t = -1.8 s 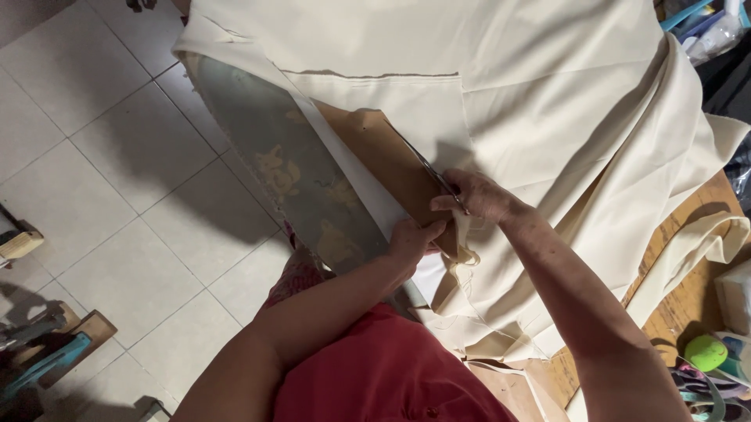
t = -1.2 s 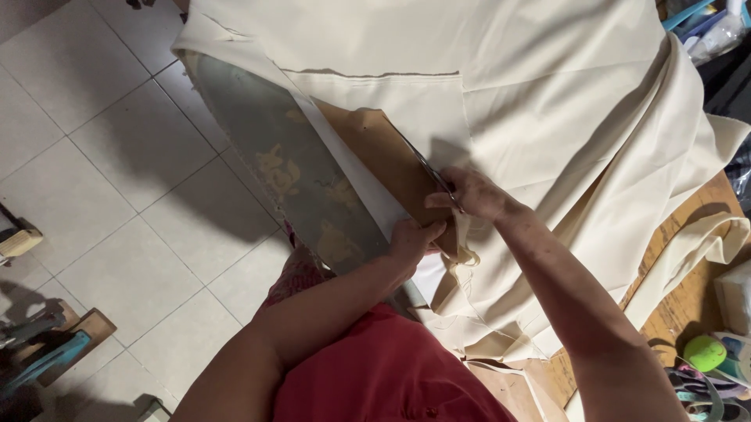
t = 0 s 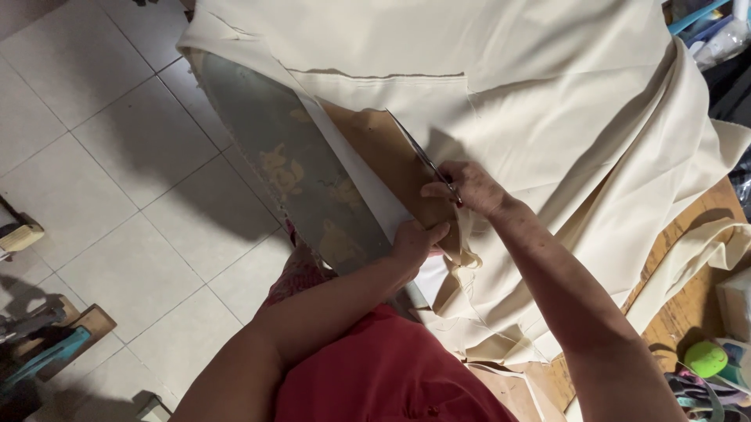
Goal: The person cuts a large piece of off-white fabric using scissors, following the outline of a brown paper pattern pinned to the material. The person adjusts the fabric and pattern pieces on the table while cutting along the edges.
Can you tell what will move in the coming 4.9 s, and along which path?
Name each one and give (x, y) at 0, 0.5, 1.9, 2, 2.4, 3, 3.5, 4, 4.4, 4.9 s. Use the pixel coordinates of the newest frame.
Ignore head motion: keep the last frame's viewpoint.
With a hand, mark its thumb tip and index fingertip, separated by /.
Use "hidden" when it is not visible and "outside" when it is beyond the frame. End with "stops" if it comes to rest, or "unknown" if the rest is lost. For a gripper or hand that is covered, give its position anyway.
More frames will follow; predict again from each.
metal scissors: (431, 165) (423, 158) (415, 144) (415, 145) (407, 138) (426, 152) (413, 185) (253, 170) (243, 106) (260, 74)
large off-white fabric: (535, 131) (535, 131) (535, 131) (535, 131) (535, 131) (535, 131) (490, 110) (456, 140) (439, 121) (421, 89)
left hand: (449, 225)/(447, 228) (449, 225)/(443, 231) (447, 228)/(440, 242) (450, 226)/(444, 241) (450, 225)/(441, 241) (377, 226)/(370, 222) (276, 67)/(287, 55) (278, 78)/(287, 70) (278, 78)/(286, 77) (268, 76)/(280, 76)
right hand: (424, 191)/(438, 187) (416, 182)/(434, 177) (408, 171)/(425, 167) (404, 176)/(419, 168) (399, 165)/(414, 160) (435, 189)/(453, 179) (375, 194)/(397, 199) (208, 167)/(228, 180) (207, 97)/(200, 109) (232, 54)/(219, 65)

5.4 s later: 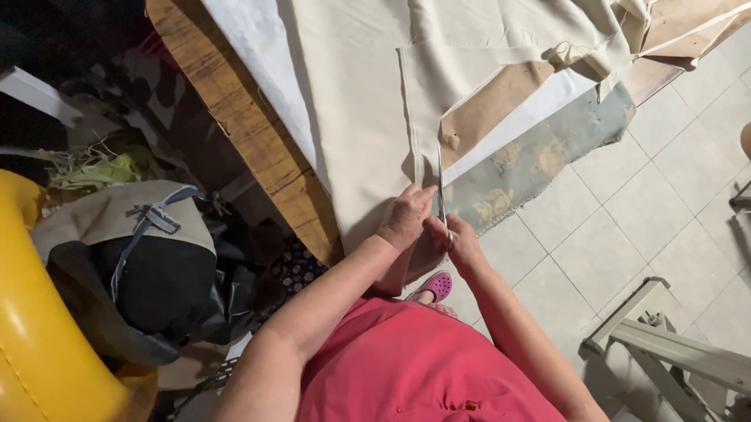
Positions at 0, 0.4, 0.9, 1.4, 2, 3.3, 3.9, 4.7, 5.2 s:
metal scissors: (441, 197) (440, 196) (440, 191) (439, 193) (439, 185) (440, 168) (440, 162) (440, 154) (439, 147)
left hand: (431, 203)/(438, 188) (427, 199)/(437, 189) (425, 200)/(434, 190) (428, 203)/(431, 194) (425, 205)/(428, 199) stops
right hand: (429, 216)/(434, 231) (427, 211)/(428, 231) (423, 207)/(428, 228) (421, 210)/(428, 231) (421, 197)/(428, 218) (419, 184)/(429, 204) (418, 178)/(431, 199) (417, 169)/(432, 190) (419, 162)/(438, 183)

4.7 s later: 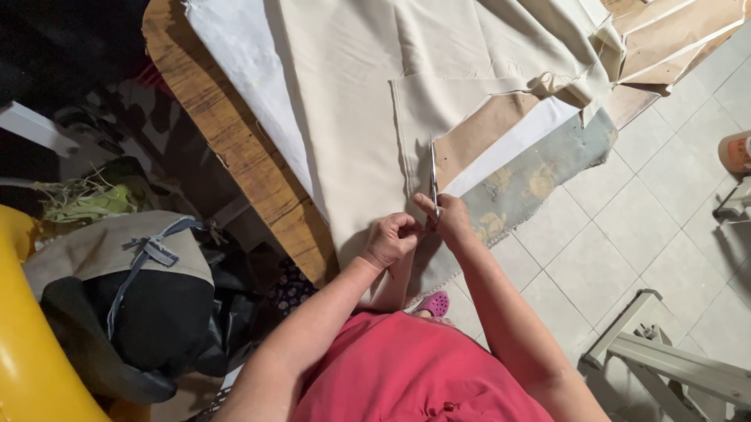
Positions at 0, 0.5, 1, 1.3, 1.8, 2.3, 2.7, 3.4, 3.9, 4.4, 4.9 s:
metal scissors: (434, 181) (433, 173) (431, 164) (431, 166) (431, 159) (433, 155) (433, 156) (438, 195) (424, 182) stops
left hand: (418, 233)/(417, 227) (418, 233)/(420, 229) (419, 232)/(418, 230) (418, 232)/(418, 229) (420, 233)/(417, 230) (422, 232)/(418, 230) (421, 231)/(418, 229) (347, 144)/(342, 128) (416, 166)/(423, 132) (421, 150)/(426, 136) (420, 149)/(426, 134)
right hand: (412, 195)/(427, 215) (414, 188)/(433, 207) (410, 183)/(429, 205) (409, 185)/(430, 208) (414, 179)/(429, 192) (409, 165)/(424, 182) (405, 165)/(424, 175) (417, 211)/(428, 226) (401, 201)/(411, 214) (396, 206)/(411, 216) (400, 202)/(419, 211)

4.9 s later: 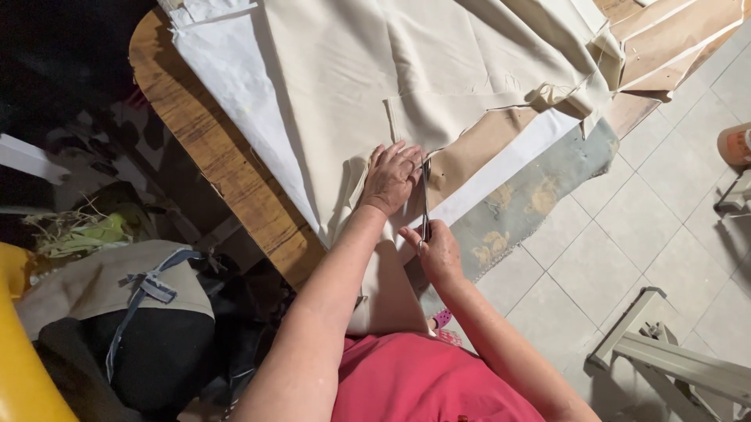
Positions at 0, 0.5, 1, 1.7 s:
metal scissors: (425, 202) (427, 195) (428, 178) (429, 193)
right hand: (402, 227)/(422, 234) (405, 221)/(425, 229) (408, 199)/(424, 216) (409, 220)/(425, 233)

